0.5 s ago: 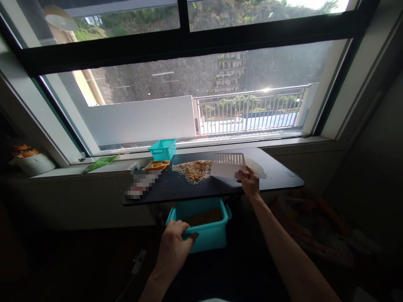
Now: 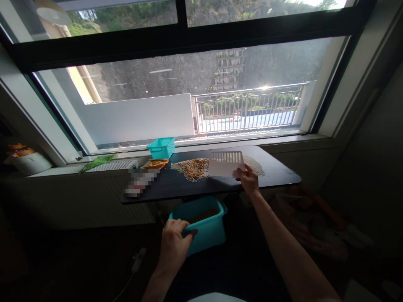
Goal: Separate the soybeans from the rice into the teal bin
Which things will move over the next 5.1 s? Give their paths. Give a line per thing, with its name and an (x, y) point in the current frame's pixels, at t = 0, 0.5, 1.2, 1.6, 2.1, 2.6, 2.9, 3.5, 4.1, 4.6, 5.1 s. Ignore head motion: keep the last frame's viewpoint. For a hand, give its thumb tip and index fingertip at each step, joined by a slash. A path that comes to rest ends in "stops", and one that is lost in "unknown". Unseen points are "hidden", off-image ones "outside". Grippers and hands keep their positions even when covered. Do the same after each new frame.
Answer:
teal plastic bin with soybeans: (198, 225) (199, 220) (196, 219) (199, 217) (204, 216) (209, 216) (209, 216) (207, 216) (208, 216) (207, 217) (204, 217)
white slotted plastic scraper: (226, 164) (225, 166) (198, 180) (208, 180) (233, 170) (246, 177) (240, 171) (237, 169) (236, 168) (233, 170) (228, 172)
left hand: (196, 228)/(194, 231) (195, 223)/(194, 225) (191, 221)/(191, 221) (194, 220)/(194, 219) (200, 218)/(199, 218) (206, 218)/(204, 218) (206, 218)/(204, 218) (204, 217)/(202, 217) (204, 217)/(203, 217) (203, 217)/(201, 216) (200, 217)/(199, 217)
right hand: (236, 167)/(238, 162) (237, 168)/(238, 163) (213, 187)/(209, 184) (224, 186)/(217, 183) (246, 178)/(243, 174) (257, 186)/(256, 185) (250, 177)/(251, 177) (246, 173)/(246, 173) (245, 175)/(246, 175) (242, 175)/(243, 174) (240, 178)/(239, 177)

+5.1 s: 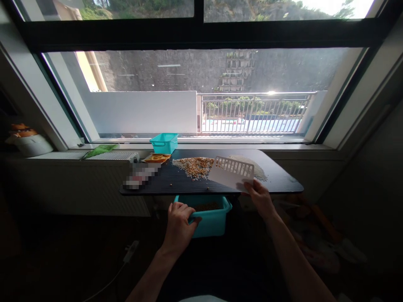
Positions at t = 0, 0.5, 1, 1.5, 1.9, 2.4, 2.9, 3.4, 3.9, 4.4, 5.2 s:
teal plastic bin with soybeans: (202, 216) (187, 217) (175, 216) (183, 216) (183, 216) (184, 217) (184, 217) (186, 217) (188, 215) (166, 215) (142, 219)
white slotted plastic scraper: (231, 174) (200, 175) (205, 169) (208, 169) (205, 173) (217, 171) (212, 167) (213, 169) (215, 176) (191, 180) (168, 179)
left hand: (199, 215)/(198, 216) (182, 217)/(181, 217) (172, 217)/(170, 216) (179, 216)/(178, 216) (179, 216)/(178, 216) (180, 217)/(179, 217) (180, 216)/(179, 217) (181, 216)/(180, 216) (184, 215)/(182, 215) (159, 217)/(158, 217) (137, 223)/(135, 224)
right hand: (243, 181)/(242, 180) (212, 180)/(212, 180) (216, 175)/(215, 174) (217, 174)/(218, 174) (215, 177)/(216, 178) (225, 176)/(225, 177) (220, 172)/(221, 171) (222, 174)/(222, 174) (226, 185)/(226, 185) (201, 184)/(201, 183) (182, 182)/(184, 184)

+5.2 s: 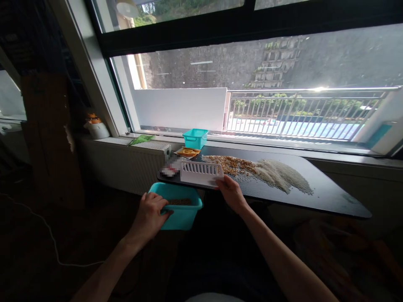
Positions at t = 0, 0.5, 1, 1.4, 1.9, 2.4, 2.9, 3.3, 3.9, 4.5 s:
teal plastic bin with soybeans: (176, 206) (228, 219) (231, 219) (231, 219) (231, 218) (229, 219) (226, 218) stops
white slotted plastic scraper: (201, 174) (258, 165) (255, 167) (255, 169) (255, 172) (256, 174) (254, 178) (254, 181) (242, 177) (262, 172)
left hand: (171, 209)/(170, 209) (221, 218)/(219, 218) (225, 218)/(223, 218) (225, 218)/(224, 218) (224, 217)/(223, 218) (222, 217)/(221, 217) stops
right hand: (216, 180)/(216, 181) (267, 172)/(266, 172) (265, 174)/(265, 174) (265, 176)/(265, 176) (267, 179)/(267, 178) (268, 181)/(268, 180) (268, 185)/(268, 182) (270, 190)/(267, 187) (256, 186)/(253, 185) (274, 182)/(273, 181)

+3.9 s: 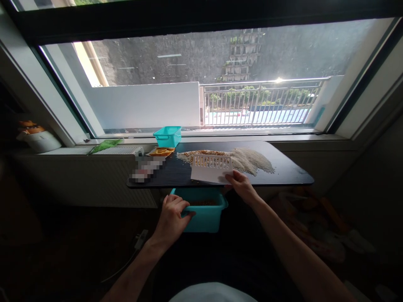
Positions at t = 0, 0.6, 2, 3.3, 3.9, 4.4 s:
white slotted plastic scraper: (212, 169) (229, 160) (224, 159) (223, 164) (221, 192) (209, 216)
left hand: (192, 210)/(192, 210) (194, 210)/(193, 211) (195, 211)/(194, 211) (197, 210)/(195, 211) (198, 212)/(196, 213) (189, 229)/(194, 229)
right hand: (224, 175)/(223, 174) (240, 167)/(240, 167) (232, 164)/(233, 163) (233, 168)/(233, 166) (235, 199)/(232, 197) (227, 214)/(217, 205)

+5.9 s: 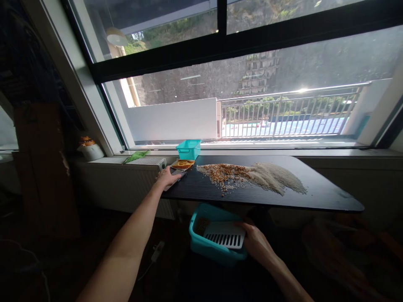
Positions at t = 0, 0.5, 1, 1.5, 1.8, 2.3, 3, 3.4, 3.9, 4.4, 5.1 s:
white slotted plastic scraper: (224, 234) (223, 235) (242, 218) (245, 191) (253, 188) (248, 186) (246, 189) (238, 191) (237, 192) (244, 178) (246, 188)
left hand: (176, 170)/(172, 167) (203, 260)/(207, 244) (201, 247)/(199, 251) (206, 244)/(203, 248) (207, 244)/(203, 249) (206, 245)/(203, 249) (206, 245)/(204, 249) (204, 243)/(202, 248) stops
right hand: (247, 237)/(234, 222) (244, 236)/(232, 223) (260, 218)/(254, 214) (257, 202)/(254, 201) (264, 200)/(263, 203) (259, 196)/(260, 200) (258, 199)/(258, 203) (250, 203)/(247, 202) (250, 203)/(248, 203) (250, 187)/(251, 188) (258, 201)/(256, 200)

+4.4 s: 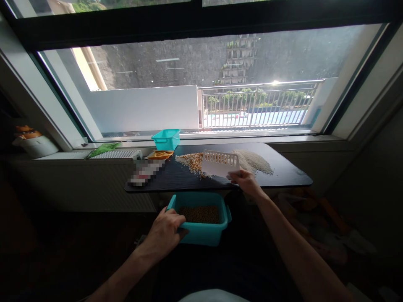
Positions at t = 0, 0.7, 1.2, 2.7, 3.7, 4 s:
teal plastic bin with soybeans: (198, 219) (198, 219) (188, 218) (208, 216) (194, 215) (183, 214)
white slotted plastic scraper: (220, 164) (222, 173) (201, 167) (234, 165) (205, 168) (180, 173)
left hand: (184, 228)/(180, 234) (184, 227)/(180, 233) (173, 228)/(169, 234) (197, 224)/(193, 229) (181, 221)/(177, 225) (172, 220)/(168, 222)
right hand: (226, 173)/(227, 173) (233, 184)/(232, 184) (208, 175)/(210, 177) (242, 173)/(239, 173) (218, 171)/(214, 172) (198, 170)/(189, 171)

